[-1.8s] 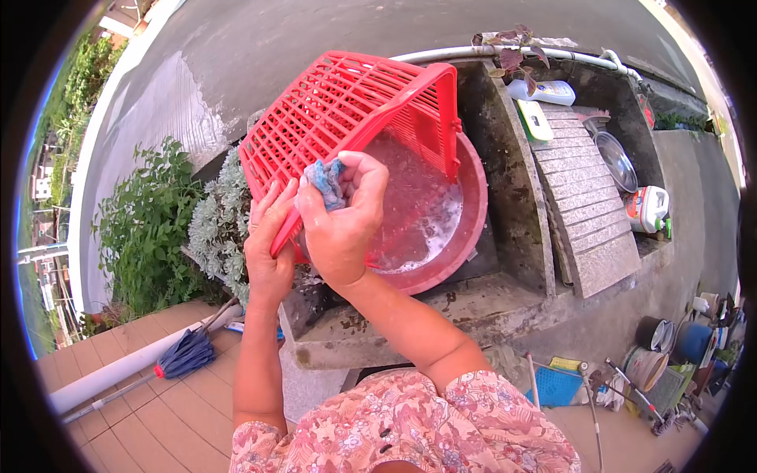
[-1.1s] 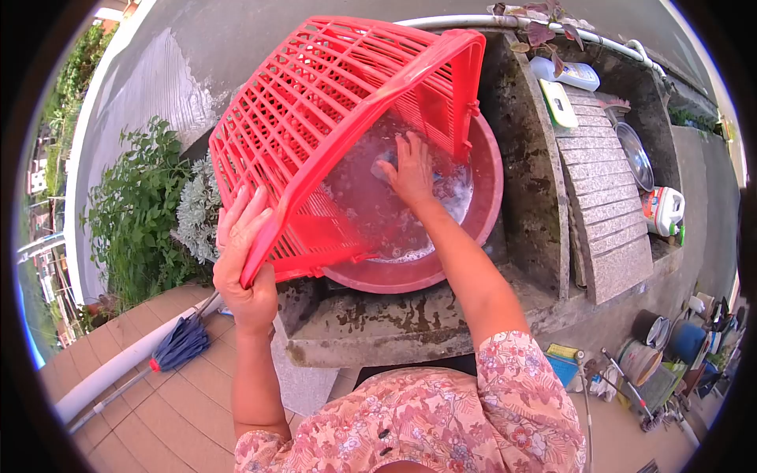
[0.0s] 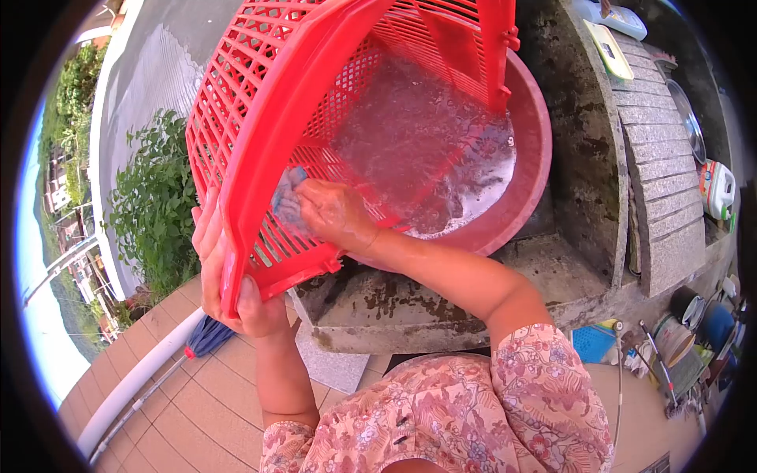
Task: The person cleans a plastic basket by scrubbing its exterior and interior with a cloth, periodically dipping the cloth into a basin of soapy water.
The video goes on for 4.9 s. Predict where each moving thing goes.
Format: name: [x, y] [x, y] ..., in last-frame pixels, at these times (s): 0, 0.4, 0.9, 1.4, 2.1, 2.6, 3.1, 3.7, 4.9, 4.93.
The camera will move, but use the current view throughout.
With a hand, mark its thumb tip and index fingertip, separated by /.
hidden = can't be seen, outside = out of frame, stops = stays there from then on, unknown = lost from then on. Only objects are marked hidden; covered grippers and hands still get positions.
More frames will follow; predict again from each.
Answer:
red plastic basket: [331, 124] [331, 133] [340, 116] [334, 121] [330, 113] [335, 109] [334, 112] [334, 132] [315, 139] [312, 142]
blue-grey cloth: [292, 199] [384, 140] [363, 135] [343, 132] hidden hidden [384, 82] [388, 94] [363, 168] [363, 169]
left hand: [246, 282]/[224, 225] [242, 285]/[212, 237] [229, 304]/[206, 258] [233, 311]/[205, 261] [234, 319]/[212, 258] [234, 314]/[211, 261] [235, 316]/[219, 255] [231, 298]/[208, 256] [239, 272]/[208, 222] [243, 269]/[213, 218]
right hand: [301, 201]/[304, 197] [393, 121]/[396, 117] [233, 163]/[232, 148] [360, 124]/[352, 119] [318, 43]/[322, 40] [275, 60]/[278, 48] [385, 88]/[392, 82] [394, 82]/[394, 77] [363, 174]/[372, 167] [359, 174]/[368, 168]

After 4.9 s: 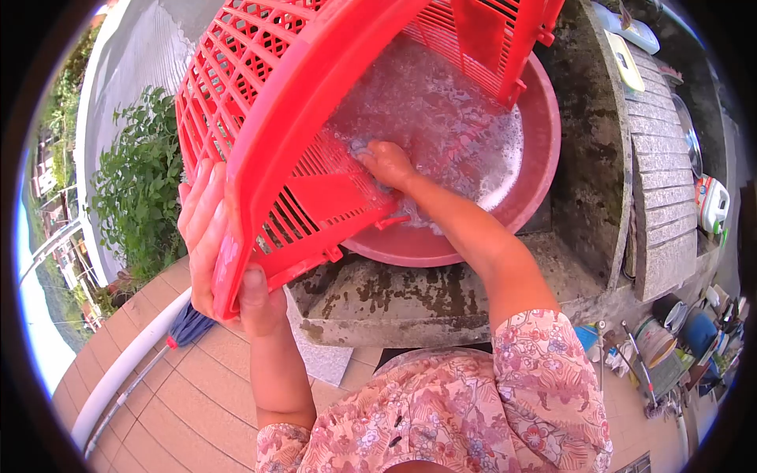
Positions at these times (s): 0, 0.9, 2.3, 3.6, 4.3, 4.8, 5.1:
red plastic basket: [331, 118] [334, 140] [341, 97] [361, 88] [349, 99] [327, 91] [345, 96]
blue-grey cloth: [362, 154] [369, 173] hidden hidden [383, 92] hidden hidden
left hand: [242, 267]/[206, 203] [259, 264]/[221, 197] [252, 268]/[237, 216] [242, 278]/[218, 221] [263, 241]/[224, 222] [247, 256]/[226, 204] [261, 227]/[218, 210]
right hand: [357, 159]/[367, 154] [374, 176]/[382, 181] [379, 143]/[371, 133] [374, 88]/[375, 78] [413, 74]/[412, 69] [414, 115]/[411, 93] [416, 90]/[410, 85]

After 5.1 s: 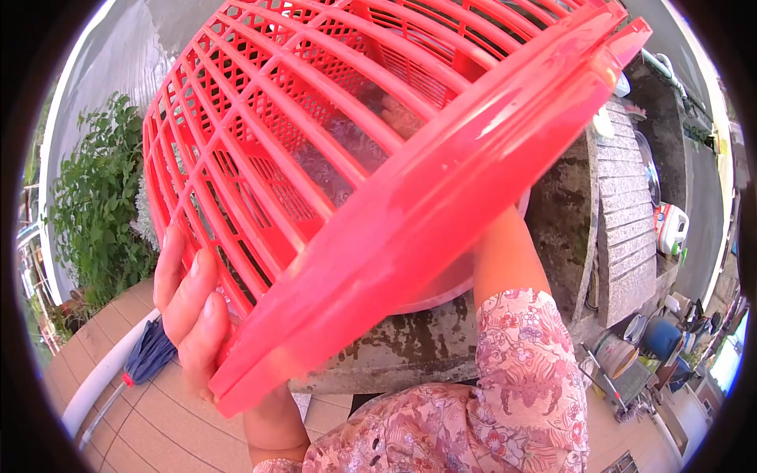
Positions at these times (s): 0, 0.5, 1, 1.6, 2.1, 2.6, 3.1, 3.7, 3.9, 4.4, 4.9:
red plastic basket: [361, 160] [332, 165] [158, 178] [193, 176] [188, 221] [206, 196] [235, 189] [238, 213] [230, 208] [183, 253] [292, 190]
blue-grey cloth: hidden hidden [411, 256] [180, 329] [165, 322] [242, 4] [204, 405] [185, 376] [187, 386] [260, 453] [397, 145]
left hand: [258, 308]/[207, 291] [246, 330]/[220, 280] [224, 363]/[175, 300] [315, 306]/[200, 269] [299, 306]/[194, 278] [296, 295]/[196, 275] [317, 308]/[265, 286] [312, 298]/[300, 303] [309, 301]/[298, 303] [285, 335]/[233, 340] [233, 347]/[150, 314]
right hand: [389, 132]/[383, 125] [357, 232]/[351, 227] [404, 208]/[391, 199] [153, 298]/[142, 283] [169, 327]/[151, 316] outside [203, 406]/[181, 402] [203, 416]/[181, 409] [200, 407]/[186, 403] outside [397, 148]/[405, 141]

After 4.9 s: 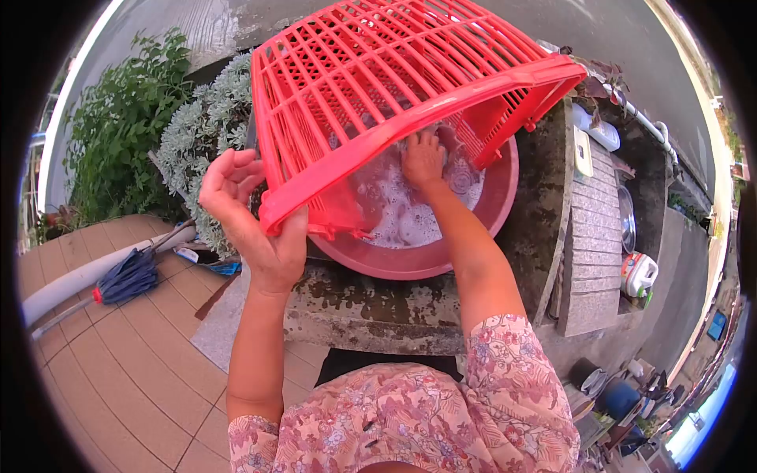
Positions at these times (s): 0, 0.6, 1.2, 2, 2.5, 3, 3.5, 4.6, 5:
red plastic basket: [390, 106] [430, 127] [393, 133] [385, 126] [410, 122] [400, 118] [376, 122] [454, 143] [455, 142]
blue-grey cloth: [416, 144] [361, 160] [389, 181] [309, 107] [357, 190] [351, 153] [403, 144] [354, 177] [332, 192]
left hand: [302, 189]/[241, 152] [315, 202]/[312, 132] [283, 195]/[281, 145] [277, 205]/[261, 155] [318, 196]/[291, 142] [296, 200]/[268, 150] [334, 220]/[300, 203] [402, 159]/[407, 146] [391, 143]/[398, 127]
right hand: [416, 146]/[423, 143] [359, 144]/[357, 127] [394, 164]/[400, 161] [312, 109]/[313, 108] [367, 199]/[366, 192] [356, 165]/[355, 155] [408, 152]/[411, 144] [358, 175]/[359, 169] [340, 197]/[345, 185]

